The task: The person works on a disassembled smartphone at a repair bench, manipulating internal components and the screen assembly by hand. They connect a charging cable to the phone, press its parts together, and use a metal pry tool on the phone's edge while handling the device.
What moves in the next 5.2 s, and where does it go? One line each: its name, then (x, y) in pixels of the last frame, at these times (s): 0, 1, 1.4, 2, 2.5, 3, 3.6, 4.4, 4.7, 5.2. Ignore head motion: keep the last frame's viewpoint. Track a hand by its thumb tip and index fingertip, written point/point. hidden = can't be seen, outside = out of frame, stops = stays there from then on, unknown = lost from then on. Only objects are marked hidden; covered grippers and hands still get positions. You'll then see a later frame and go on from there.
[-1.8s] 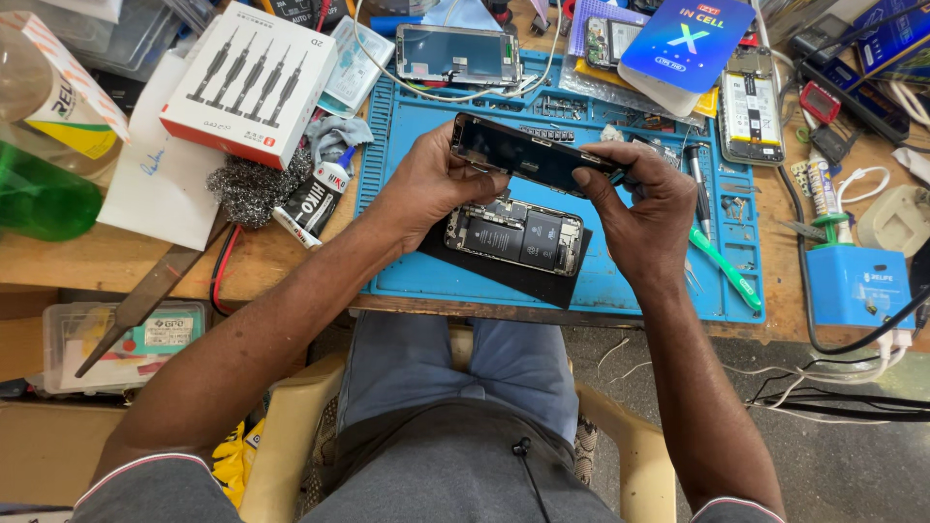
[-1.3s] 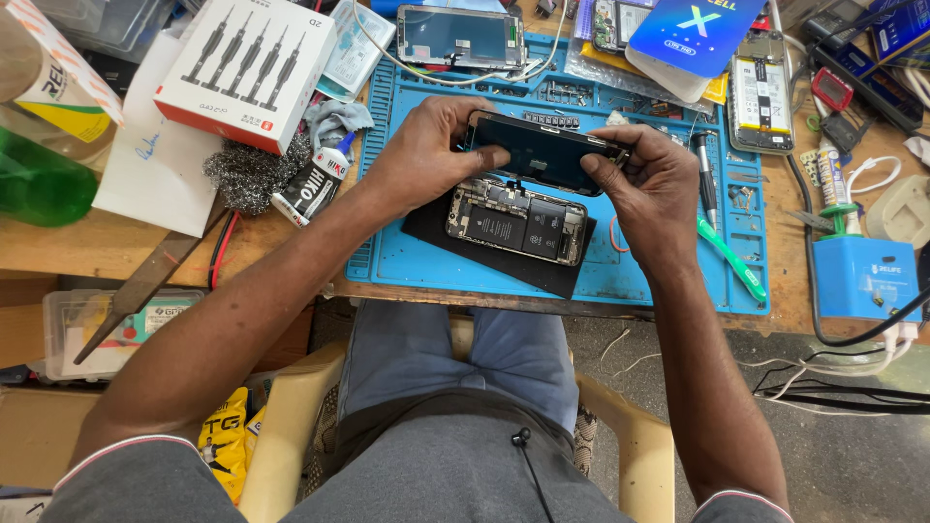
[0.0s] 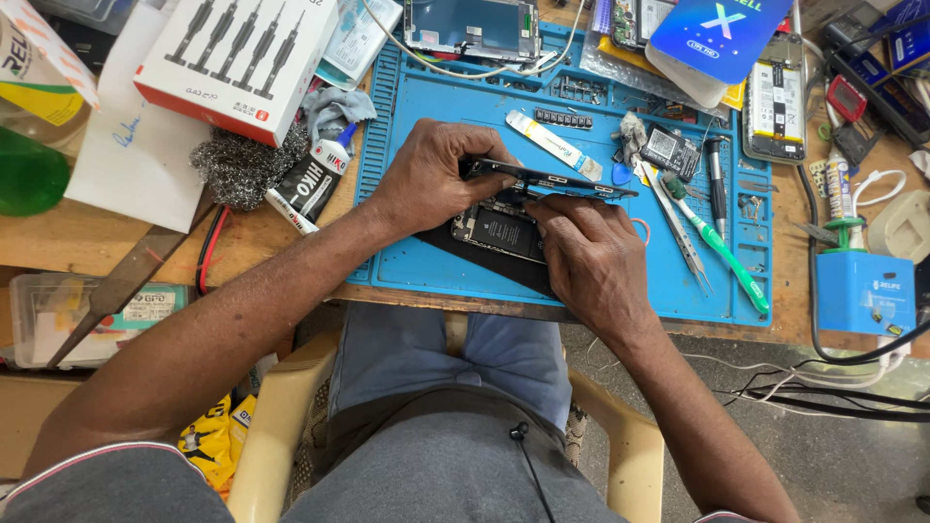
black phone screen assembly: (549, 180) (548, 172) (550, 169) (555, 166) (558, 168) (556, 170) (552, 167) (556, 166) (555, 157) (553, 158)
left hand: (513, 181)/(514, 173) (515, 177)/(511, 165) (516, 176)/(512, 159) (517, 175)/(512, 154) (516, 174)/(511, 152) (520, 176)/(516, 151) (513, 170)/(510, 150) (516, 170)/(510, 148) (519, 161)/(512, 141) (514, 162)/(500, 140)
right hand: (548, 229)/(532, 210) (539, 231)/(515, 206) (542, 233)/(515, 206) (547, 227)/(516, 205) (545, 227)/(515, 207) (542, 232)/(511, 205) (593, 235)/(571, 208) (546, 238)/(526, 215) (551, 240)/(528, 214) (536, 272)/(562, 219)

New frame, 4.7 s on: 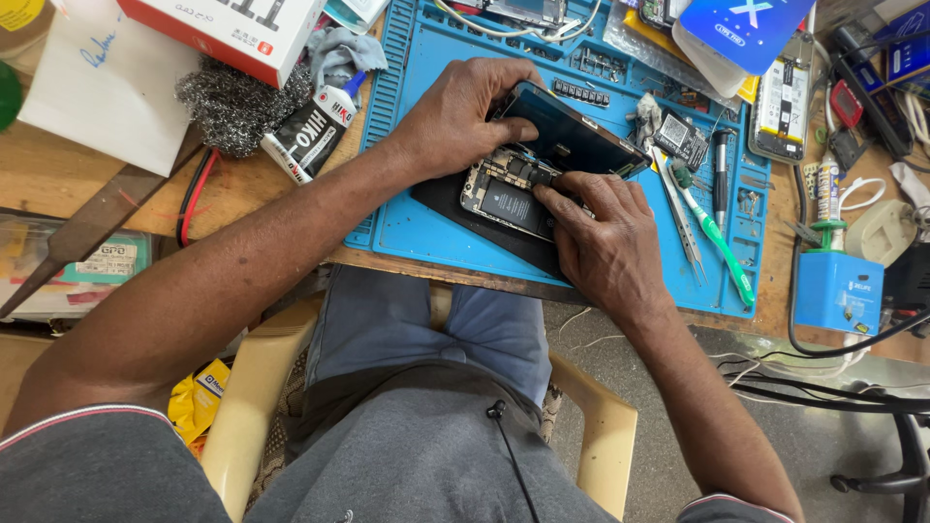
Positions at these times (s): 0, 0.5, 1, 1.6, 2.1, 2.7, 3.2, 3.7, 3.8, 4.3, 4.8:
black phone screen assembly: (573, 132) (570, 133) (566, 128) (537, 143) hidden hidden hidden (531, 152) (532, 158) (535, 157) (542, 156)
blue IN CELL X screen package with bubble wrap: (743, 22) (743, 22) (743, 22) (743, 22) (743, 22) (743, 22) (743, 22) (758, 10) (743, 8) (788, 15) (557, 106)
left hand: (534, 133)/(529, 111) (529, 133)/(518, 108) (530, 129)/(522, 112) (502, 144)/(502, 114) (524, 137)/(512, 98) (519, 150)/(535, 91) (515, 132)/(535, 63) (495, 144)/(493, 125) (492, 143)/(489, 118) (493, 146)/(500, 131) (499, 149)/(500, 124)
right hand: (559, 218)/(540, 189) (543, 250)/(576, 197) (540, 251)/(578, 172) (535, 261)/(565, 201) (335, 24)/outside (282, 21)/outside outside (730, 33)/outside (694, 43)/outside (797, 1)/outside (563, 66)/(550, 46)

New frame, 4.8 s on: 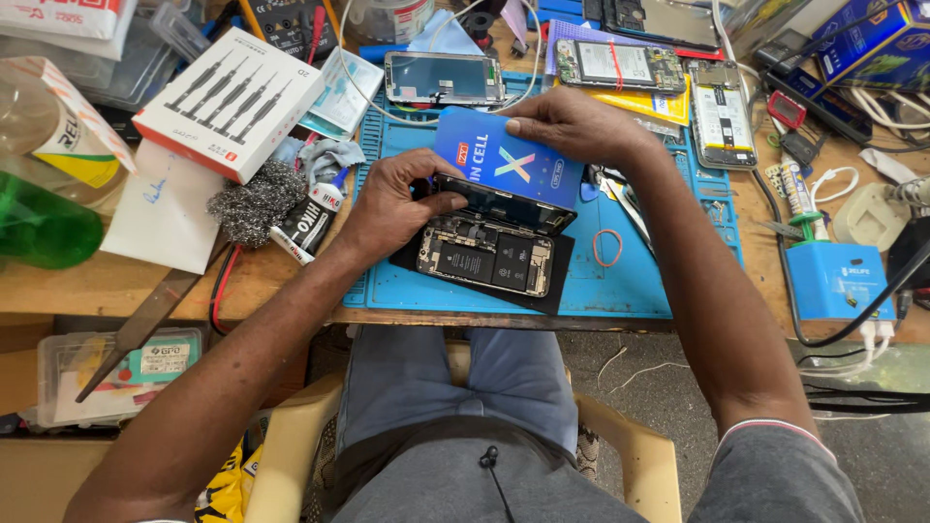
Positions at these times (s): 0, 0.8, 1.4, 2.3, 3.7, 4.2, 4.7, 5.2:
left hand: (465, 206)/(462, 186) (451, 210)/(448, 190) (454, 203)/(449, 182) (456, 204)/(456, 185) (460, 202)/(452, 172) stops
right hand: (506, 132)/(497, 119) (804, 47)/(799, 19) (640, 94)/(652, 56) (610, 105)/(607, 102) (533, 158)/(526, 125) (562, 221)/(563, 193) (565, 220)/(568, 198) (549, 239)/(548, 224)

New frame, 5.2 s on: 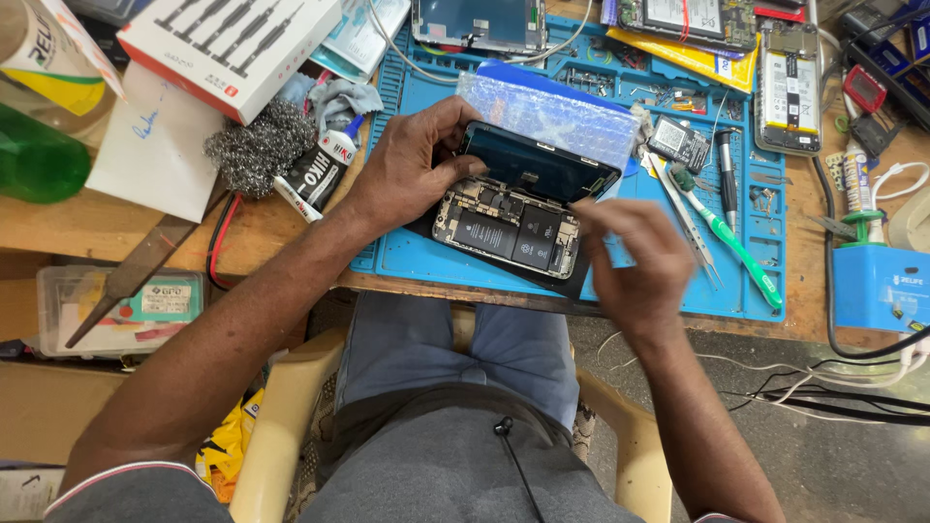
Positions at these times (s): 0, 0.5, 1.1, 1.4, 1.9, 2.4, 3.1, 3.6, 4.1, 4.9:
left hand: (485, 167)/(480, 136) (487, 168)/(481, 134) (489, 166)/(485, 119) (496, 179)/(490, 113) (510, 196)/(496, 119) (512, 202)/(496, 116) (514, 200)/(496, 118) (513, 201)/(495, 120) (514, 203)/(496, 119) (510, 186)/(492, 120)
right hand: (581, 216)/(584, 200) (526, 236)/(516, 213) (529, 231)/(509, 212) (534, 232)/(510, 214) (542, 233)/(521, 211) (539, 240)/(513, 217) (545, 236)/(517, 212) (544, 242)/(510, 216) (563, 232)/(535, 210) (536, 240)/(507, 215)

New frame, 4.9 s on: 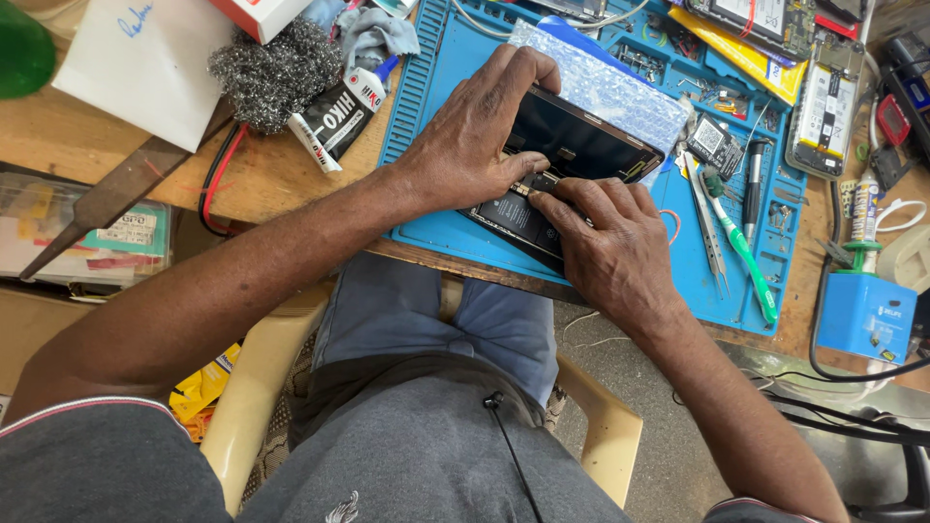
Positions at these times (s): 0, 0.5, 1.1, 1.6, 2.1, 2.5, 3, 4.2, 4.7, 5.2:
black phone screen assembly: (584, 141) (582, 139) (583, 140) (584, 141) (583, 141) (585, 140) (583, 138) (573, 131) (581, 147) (573, 161)
left hand: (543, 164)/(546, 89) (542, 154)/(544, 87) (541, 155)/(546, 88) (540, 156)/(544, 90) (540, 151)/(543, 89) (540, 150)/(544, 90) (536, 137)/(538, 96) (545, 168)/(548, 87) (523, 130)/(532, 110) (505, 158)/(488, 110)
right hand: (561, 226)/(536, 195) (575, 228)/(544, 192) (580, 223)/(551, 193) (569, 228)/(548, 204) (586, 221)/(560, 196) (574, 224)/(548, 201) (580, 203)/(570, 186) (555, 194)/(570, 195) (621, 185)/(639, 148) (629, 191)/(635, 175)

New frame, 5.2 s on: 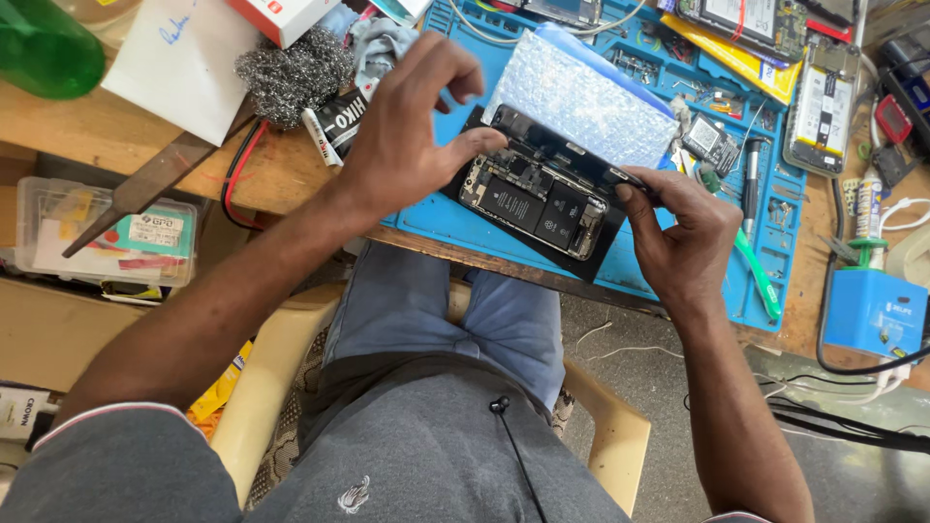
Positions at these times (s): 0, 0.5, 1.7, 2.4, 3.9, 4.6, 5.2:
black phone screen assembly: (570, 157) (572, 161) (538, 175) (573, 137) (572, 148) (566, 159) (566, 158)
left hand: (502, 149)/(485, 105) (511, 246)/(518, 179) (485, 168)/(490, 122) (480, 211)/(483, 165) (482, 242)/(487, 190) (488, 225)/(493, 181) (486, 231)/(491, 182)
right hand: (624, 184)/(629, 168) (623, 196)/(628, 181) (608, 215)/(608, 193) (626, 176)/(647, 138) (622, 185)/(646, 154) (619, 196)/(642, 165) (617, 193)/(639, 164)

